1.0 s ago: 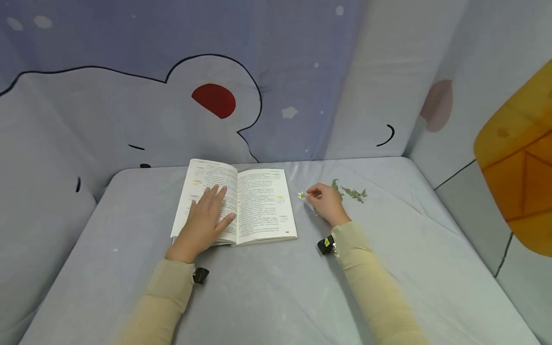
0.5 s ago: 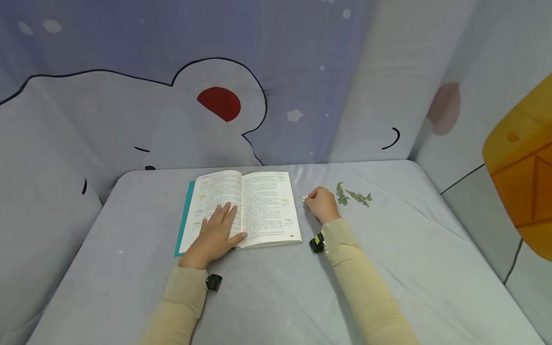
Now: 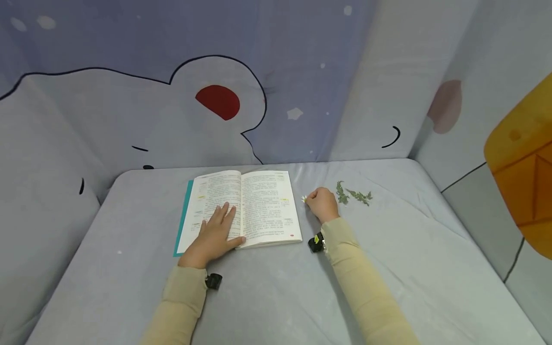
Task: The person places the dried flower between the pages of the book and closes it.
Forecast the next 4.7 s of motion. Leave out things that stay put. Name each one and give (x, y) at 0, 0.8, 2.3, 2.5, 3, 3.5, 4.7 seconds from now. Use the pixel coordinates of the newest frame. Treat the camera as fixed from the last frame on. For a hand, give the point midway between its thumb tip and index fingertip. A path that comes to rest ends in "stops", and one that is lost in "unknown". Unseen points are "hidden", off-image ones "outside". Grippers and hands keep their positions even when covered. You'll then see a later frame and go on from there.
white and yellow dried flower: (304, 199) (302, 198) (251, 203) stops
right hand: (306, 200) (304, 199) (253, 203) (253, 204) (252, 196) (286, 199) (282, 231)

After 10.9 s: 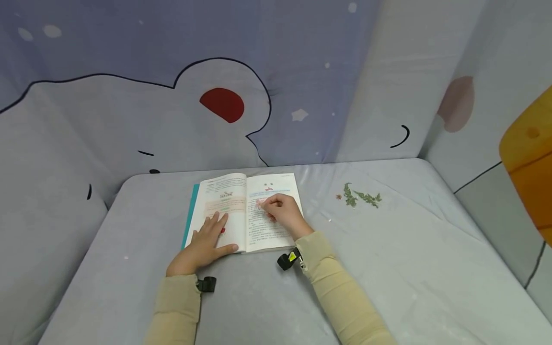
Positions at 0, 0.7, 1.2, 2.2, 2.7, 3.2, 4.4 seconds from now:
right hand: (260, 205) (255, 214) (260, 211) (285, 240) (285, 237) (280, 228) (267, 202)

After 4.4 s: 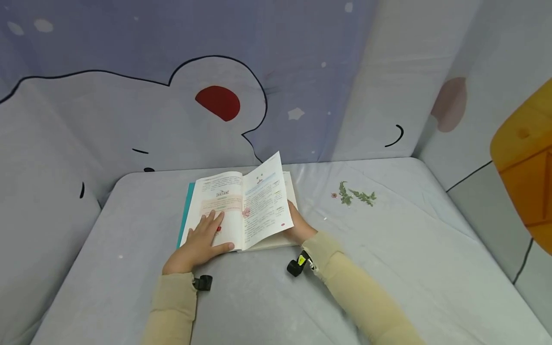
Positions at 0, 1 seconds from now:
right hand: (263, 201) (235, 207)

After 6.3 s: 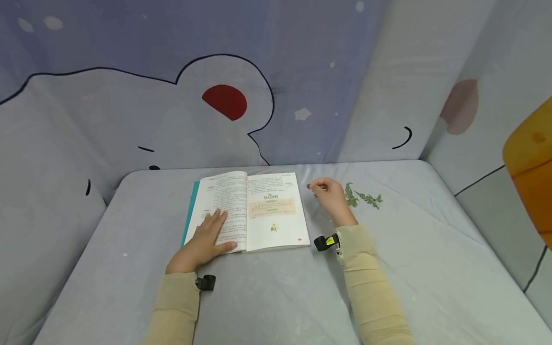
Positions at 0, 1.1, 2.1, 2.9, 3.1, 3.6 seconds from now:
small dark red dried flower: (308, 186) (254, 206) stops
right hand: (307, 186) (255, 204) (258, 201) (293, 238) (293, 237) unknown

